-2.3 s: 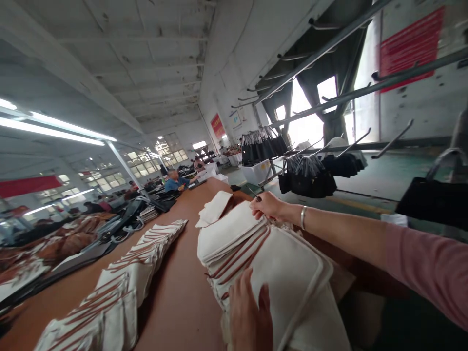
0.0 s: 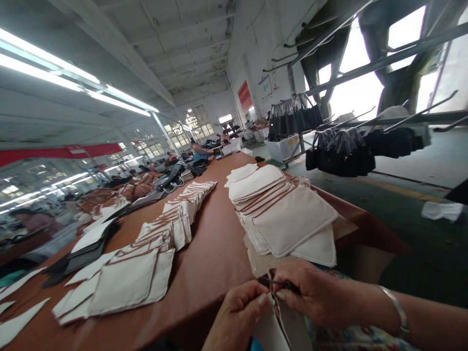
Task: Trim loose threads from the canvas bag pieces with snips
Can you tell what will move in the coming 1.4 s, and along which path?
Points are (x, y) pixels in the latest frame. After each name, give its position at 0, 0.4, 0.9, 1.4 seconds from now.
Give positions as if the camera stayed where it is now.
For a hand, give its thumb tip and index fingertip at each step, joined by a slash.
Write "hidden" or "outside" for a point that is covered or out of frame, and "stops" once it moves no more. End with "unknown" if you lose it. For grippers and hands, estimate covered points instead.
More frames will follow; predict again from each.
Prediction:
cream canvas bag piece with brown trim: (282, 327) (286, 323) (286, 308) (296, 307)
dark metal thread snips: (282, 284) (279, 259) (281, 255) (285, 256)
left hand: (270, 298)/(271, 310) (277, 297)/(275, 307) (275, 287)/(270, 293) (277, 282)/(279, 292)
right hand: (284, 301)/(282, 303) (282, 284)/(278, 283) (281, 277)/(279, 276) (289, 282)/(285, 280)

